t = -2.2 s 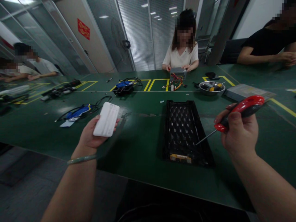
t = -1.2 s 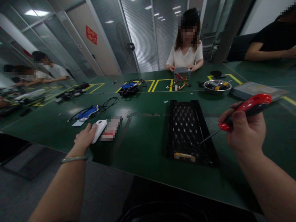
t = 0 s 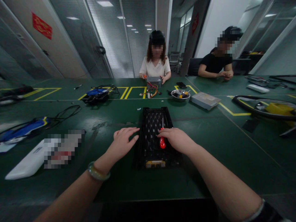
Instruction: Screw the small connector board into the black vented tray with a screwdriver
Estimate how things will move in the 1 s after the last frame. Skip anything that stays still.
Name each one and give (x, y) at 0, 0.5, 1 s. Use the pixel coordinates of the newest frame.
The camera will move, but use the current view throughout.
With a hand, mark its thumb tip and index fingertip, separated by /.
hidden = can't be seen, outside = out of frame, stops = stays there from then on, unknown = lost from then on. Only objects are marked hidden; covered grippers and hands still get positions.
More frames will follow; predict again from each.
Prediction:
right hand: (168, 137)/(157, 136) (172, 127)/(172, 118) (171, 137)/(175, 133)

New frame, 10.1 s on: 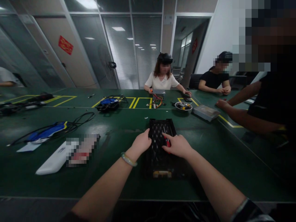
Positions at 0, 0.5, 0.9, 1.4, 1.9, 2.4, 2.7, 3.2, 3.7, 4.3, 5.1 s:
red and black screwdriver: (167, 141) (174, 132) (176, 130) (172, 133) (168, 137) (165, 142) stops
small yellow connector board: (162, 175) (162, 175) (162, 175) (162, 175) (164, 172) (162, 172) (163, 172) (159, 172) (159, 172) (158, 173) (156, 172)
left hand: (149, 138)/(150, 129) (148, 135)/(150, 128) (151, 137)/(151, 134) (149, 143)/(151, 137) (165, 165)/(166, 163) (162, 163)/(169, 164) (161, 166)/(164, 165) (153, 165)/(153, 165) (150, 163)/(151, 165) (150, 163)/(151, 163) (153, 151)/(154, 152)
right hand: (163, 146)/(164, 133) (177, 131)/(171, 125) (180, 129)/(173, 124) (174, 132)/(170, 126) (167, 141)/(164, 135) (166, 150)/(166, 148) (171, 166)/(169, 164) (170, 167)/(166, 168) (167, 172)/(167, 167) (164, 171)/(165, 165) (164, 173)/(164, 166)

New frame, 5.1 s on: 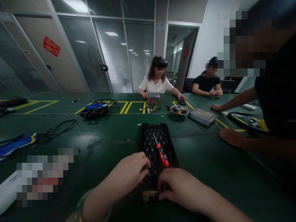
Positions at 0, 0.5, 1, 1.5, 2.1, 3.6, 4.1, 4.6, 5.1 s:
red and black screwdriver: (162, 154) (162, 154) (162, 154) (162, 154) (162, 155) (161, 148) stops
small yellow connector board: (151, 195) (154, 194) (153, 157) (153, 153) (152, 152) (151, 152) (156, 161) (158, 163) (161, 181)
left hand: (146, 171)/(148, 172) (155, 197)/(152, 194) (153, 157)/(151, 160) (151, 154)/(153, 151) (148, 154)/(152, 150) (146, 149)/(150, 145) (155, 159)/(156, 162) (155, 165)/(154, 168) (155, 178)/(155, 180)
right hand: (162, 202)/(161, 192) (163, 202)/(163, 193) (165, 167)/(162, 160) (168, 156)/(166, 151) (164, 168)/(163, 150) (164, 157)/(162, 146) (160, 166)/(159, 159) (159, 171)/(158, 159) (163, 157)/(165, 164)

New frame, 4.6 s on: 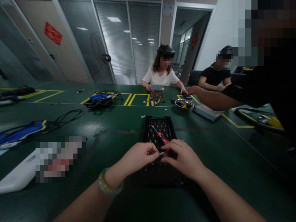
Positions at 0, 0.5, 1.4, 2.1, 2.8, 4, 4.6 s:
red and black screwdriver: (163, 139) (163, 139) (163, 139) (163, 139) (163, 139) (166, 139) (169, 136)
small yellow connector board: (161, 154) (164, 170) (162, 181) (154, 182) (152, 182) (162, 176) (162, 176)
left hand: (160, 155)/(158, 158) (159, 167)/(159, 168) (158, 177)/(155, 180) (153, 156)/(155, 154) (145, 149)/(149, 142) (152, 153)/(153, 153) (154, 144)/(154, 145)
right hand: (163, 160)/(163, 150) (167, 148)/(169, 154) (166, 173)/(164, 173) (161, 180)/(161, 178) (158, 179)/(157, 182) (168, 145)/(168, 138) (172, 140)/(171, 134)

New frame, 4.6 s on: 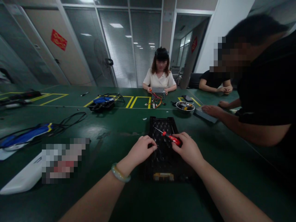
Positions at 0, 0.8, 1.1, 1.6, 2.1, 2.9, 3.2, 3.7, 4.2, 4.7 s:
red and black screwdriver: (171, 138) (177, 142) (174, 146) (173, 147) (174, 148) (174, 148) (172, 149) (170, 150) (172, 149) (174, 148)
left hand: (156, 147)/(156, 148) (163, 152)/(162, 153) (165, 157)/(164, 160) (165, 157)/(163, 159) (165, 155)/(164, 154) (163, 155)/(165, 153) (164, 155)/(164, 153) (161, 157)/(163, 156) (154, 165)/(155, 165) (153, 169)/(153, 172)
right hand: (174, 142)/(172, 136) (172, 151)/(170, 143) (171, 157)/(167, 153) (171, 159)/(167, 155) (170, 156)/(168, 153) (170, 156)/(168, 153) (170, 155)/(168, 152) (168, 157)/(165, 154) (167, 158)/(165, 152) (169, 154)/(167, 150)

